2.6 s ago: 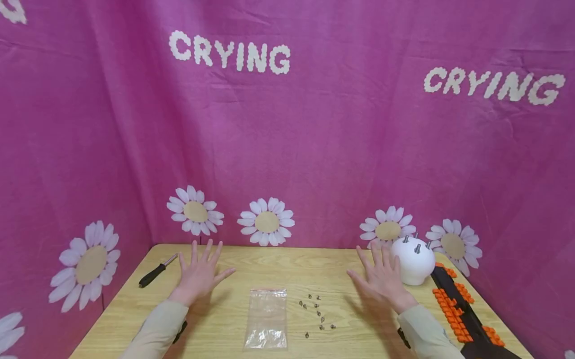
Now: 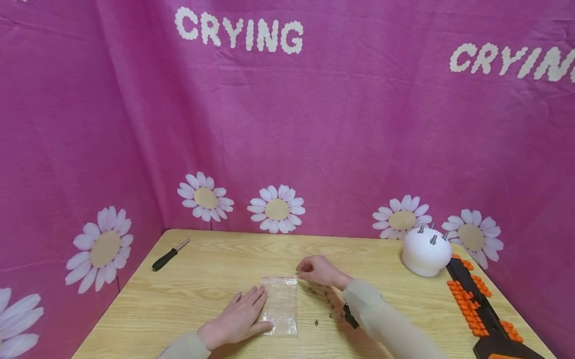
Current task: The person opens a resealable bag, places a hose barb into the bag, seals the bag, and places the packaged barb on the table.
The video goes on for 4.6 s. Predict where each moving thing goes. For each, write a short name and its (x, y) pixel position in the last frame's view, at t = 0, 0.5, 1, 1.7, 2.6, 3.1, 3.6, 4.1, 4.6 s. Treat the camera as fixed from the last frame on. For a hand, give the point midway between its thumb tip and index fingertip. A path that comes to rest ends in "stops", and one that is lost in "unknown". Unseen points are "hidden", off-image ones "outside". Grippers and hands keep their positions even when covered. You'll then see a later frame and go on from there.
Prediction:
clear resealable plastic bag: (279, 305) (278, 306) (278, 308) (273, 309) (266, 306) (272, 308) stops
left hand: (274, 303) (274, 302) (278, 302) (279, 303) (282, 299) (283, 298) (284, 289) stops
right hand: (301, 269) (297, 275) (296, 279) (291, 289) (289, 295) stops

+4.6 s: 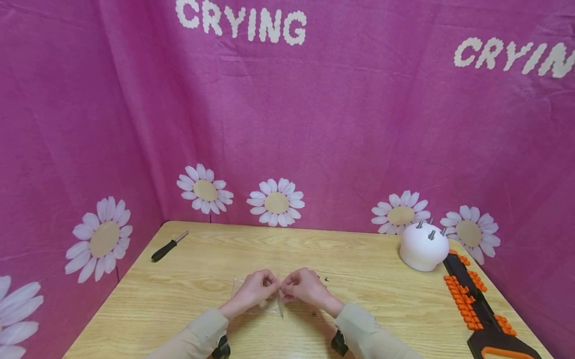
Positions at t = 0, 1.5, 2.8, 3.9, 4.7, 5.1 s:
clear resealable plastic bag: (270, 301) (274, 303) (278, 295) stops
right hand: (286, 284) (289, 286) (299, 279) (297, 281) (307, 279) (333, 266)

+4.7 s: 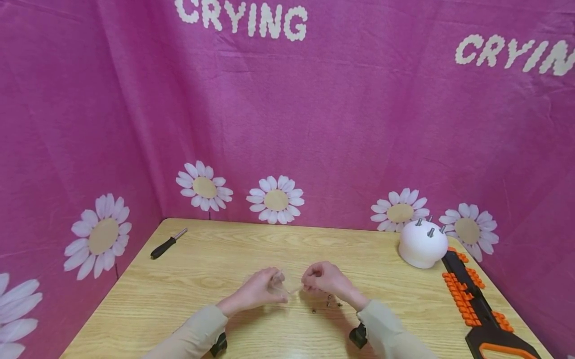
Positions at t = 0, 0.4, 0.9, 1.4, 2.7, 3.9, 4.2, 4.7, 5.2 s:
small metal fitting: (326, 276) (326, 276) (326, 276) (325, 275) (314, 274) hidden hidden hidden hidden
right hand: (306, 276) (333, 263) (330, 271) (328, 271) (317, 269) (311, 267) (324, 266) (322, 271) (320, 270)

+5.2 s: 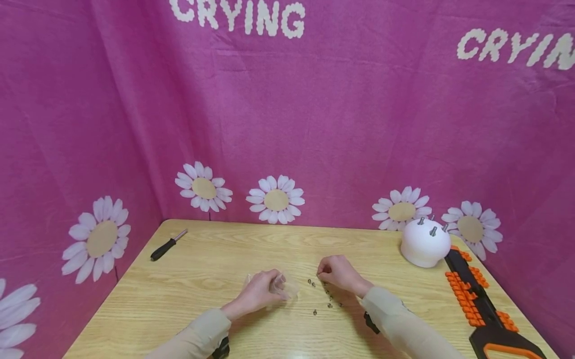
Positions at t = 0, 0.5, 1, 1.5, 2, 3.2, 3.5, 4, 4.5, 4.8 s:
small metal fitting: (318, 275) (318, 276) (318, 275) (310, 272) (294, 279) hidden hidden hidden hidden hidden
right hand: (321, 271) (321, 271) (321, 270) (314, 268) (299, 275) (330, 275) stops

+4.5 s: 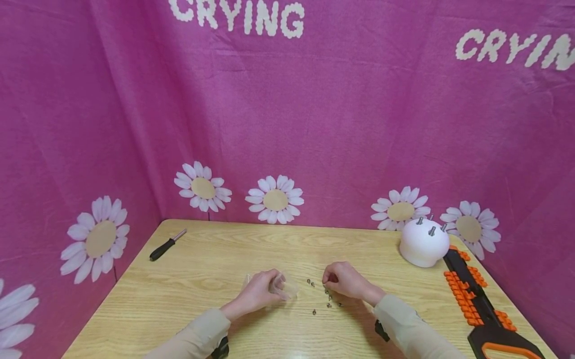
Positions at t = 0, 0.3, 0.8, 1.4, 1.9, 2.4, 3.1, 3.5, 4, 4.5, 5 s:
small metal fitting: (323, 284) (323, 282) (317, 277) (292, 281) hidden hidden hidden hidden hidden hidden hidden
small metal fitting: (313, 284) (313, 284) (313, 284) (313, 284) (313, 284) (313, 284) (311, 285) (312, 285) (312, 283) (303, 279) (291, 280)
right hand: (326, 279) (328, 277) (322, 273) (298, 276) (306, 271) (318, 275) (313, 279) (315, 281) (315, 278) (306, 274) (296, 275)

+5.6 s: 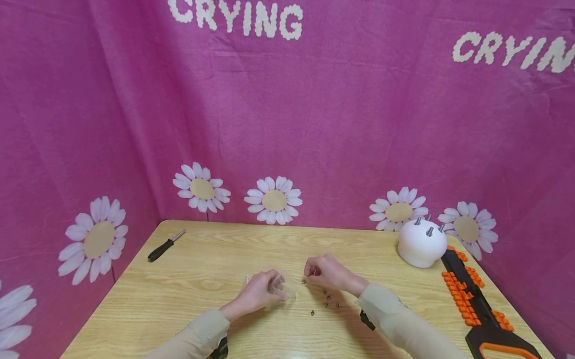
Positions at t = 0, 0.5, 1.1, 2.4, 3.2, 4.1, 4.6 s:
small metal fitting: (304, 281) (304, 282) (303, 282) (291, 278) hidden hidden hidden
right hand: (310, 273) (309, 276) (307, 276) (297, 275) (328, 283) stops

